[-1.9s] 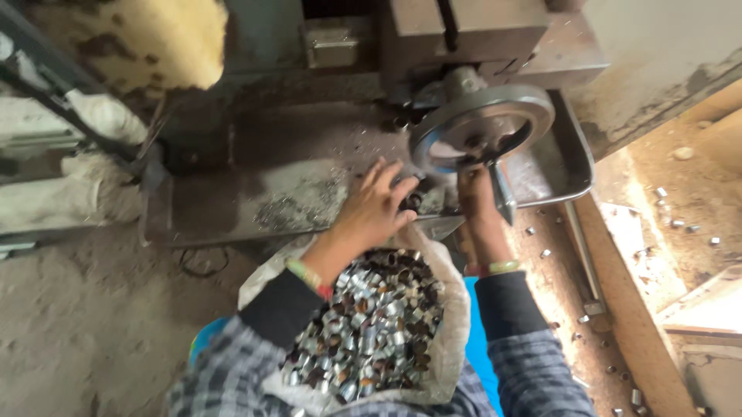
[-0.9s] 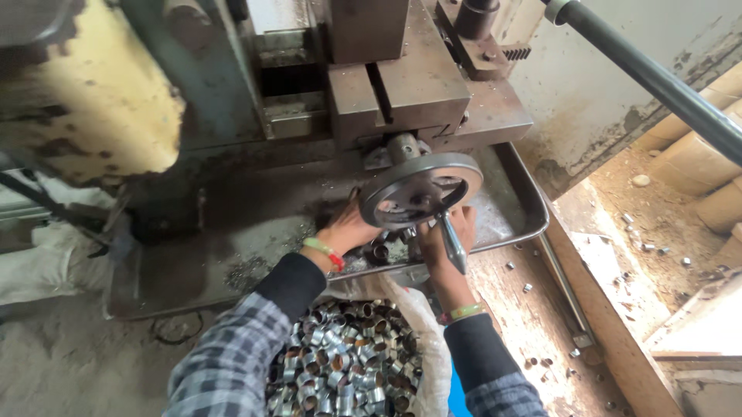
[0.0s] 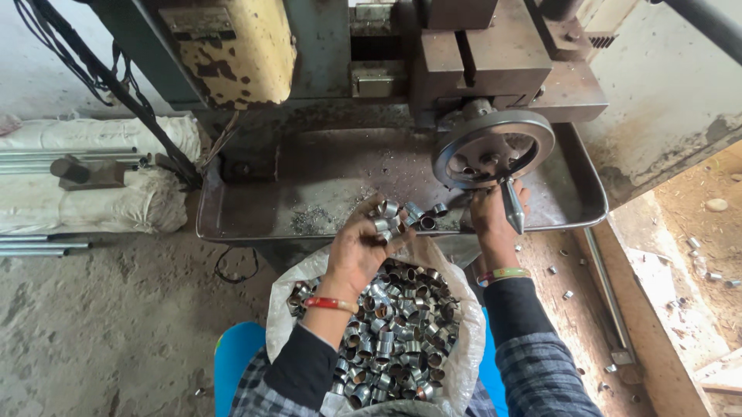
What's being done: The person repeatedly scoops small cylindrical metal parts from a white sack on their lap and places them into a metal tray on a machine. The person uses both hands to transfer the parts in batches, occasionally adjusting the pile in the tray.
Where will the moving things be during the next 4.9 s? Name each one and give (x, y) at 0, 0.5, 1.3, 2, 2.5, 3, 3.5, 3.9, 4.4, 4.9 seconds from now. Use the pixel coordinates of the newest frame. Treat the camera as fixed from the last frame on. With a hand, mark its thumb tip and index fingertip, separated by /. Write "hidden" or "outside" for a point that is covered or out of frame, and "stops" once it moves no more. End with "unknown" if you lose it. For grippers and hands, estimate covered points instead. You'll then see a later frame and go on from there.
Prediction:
handful of metal sleeves: (386, 220) (394, 279) (334, 305) (360, 313) (366, 320) hidden hidden hidden hidden hidden
handful of metal sleeves: hidden hidden (468, 200) (389, 271) (431, 261) (468, 204) hidden hidden hidden hidden
handful of metal sleeves: (390, 220) (390, 220) (390, 220) (390, 220) (390, 220) (390, 220) (425, 205) (423, 208) (391, 199) (361, 217)
handful of metal sleeves: (429, 217) (429, 217) (429, 217) (429, 217) (429, 217) (429, 217) (436, 201) (435, 202) (464, 200) (433, 249)
left hand: (376, 224)/(381, 200) (389, 293)/(399, 263) (320, 284)/(343, 268) (347, 296)/(373, 286) (353, 297)/(381, 284) (388, 229)/(388, 206) (411, 217)/(421, 192) (410, 216)/(421, 193) (389, 209)/(399, 187) (346, 205)/(364, 191)
right hand: (480, 190)/(490, 179) (480, 195)/(485, 178) (477, 183)/(483, 180) (395, 267)/(387, 260) (443, 258)/(442, 258) (463, 217)/(466, 204) (434, 213)/(431, 195) (427, 219)/(433, 198) (468, 193)/(471, 190) (452, 234)/(431, 237)

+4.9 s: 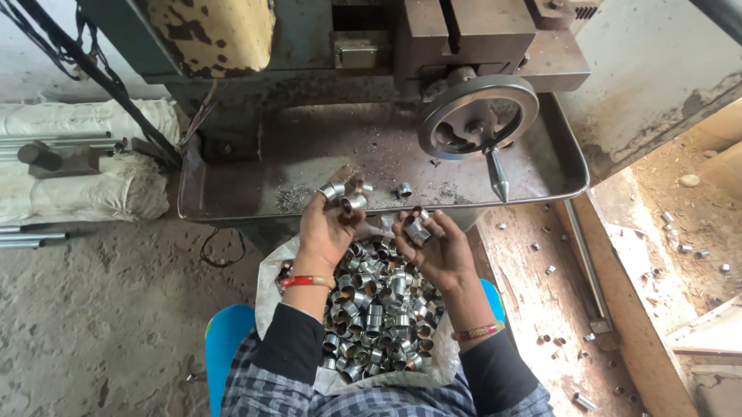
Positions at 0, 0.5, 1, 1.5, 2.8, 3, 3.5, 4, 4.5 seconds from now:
handful of metal sleeves: (345, 195) (347, 247) (367, 283) hidden hidden hidden hidden hidden hidden
handful of metal sleeves: (417, 226) (427, 227) (435, 240) (408, 235) hidden hidden hidden hidden hidden
small metal sleeve: (403, 191) (403, 191) (403, 191) (403, 191) (415, 189) (399, 184) (369, 267) hidden hidden
small metal sleeve: hidden hidden hidden hidden hidden (443, 177) (384, 262) hidden hidden
left hand: (330, 182)/(347, 169) (333, 230)/(360, 219) (362, 287)/(378, 263) (348, 270)/(378, 260) (413, 188)/(417, 180) (400, 183)/(409, 173) (374, 290)/(373, 251) (338, 163)/(342, 149) (304, 131)/(299, 128)
right hand: (436, 210)/(414, 214) (428, 228)/(428, 222) (442, 240)/(439, 236) (425, 239)/(403, 236) (450, 160)/(448, 155) (452, 177)/(448, 168) (373, 305)/(364, 274) (463, 182)/(467, 176) (466, 184)/(471, 185)

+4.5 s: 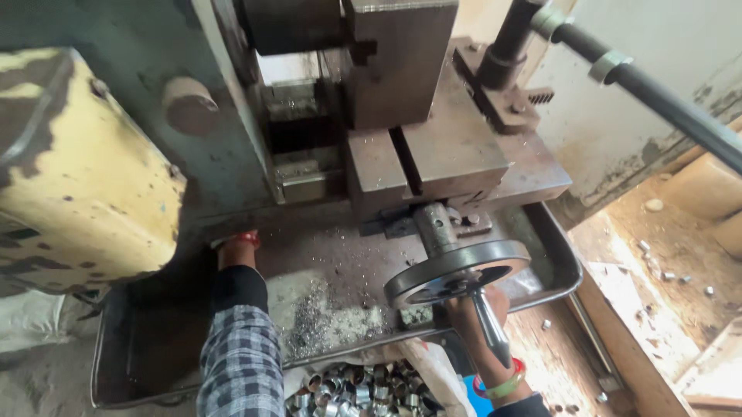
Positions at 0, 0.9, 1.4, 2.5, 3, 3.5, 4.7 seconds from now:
handful of metal sleeves: hidden hidden hidden (256, 272) (291, 381) outside hidden
left hand: (271, 217)/(267, 212) (263, 216)/(254, 215) (265, 208)/(261, 205) (227, 264)/(249, 257) (266, 359)/(293, 354) outside (259, 298)/(252, 299)
right hand: (453, 287)/(459, 286) (459, 282)/(464, 276) (457, 274)/(462, 275) (457, 266)/(464, 269) (457, 265)/(464, 267) (430, 349)/(415, 341) (618, 183)/(620, 178)

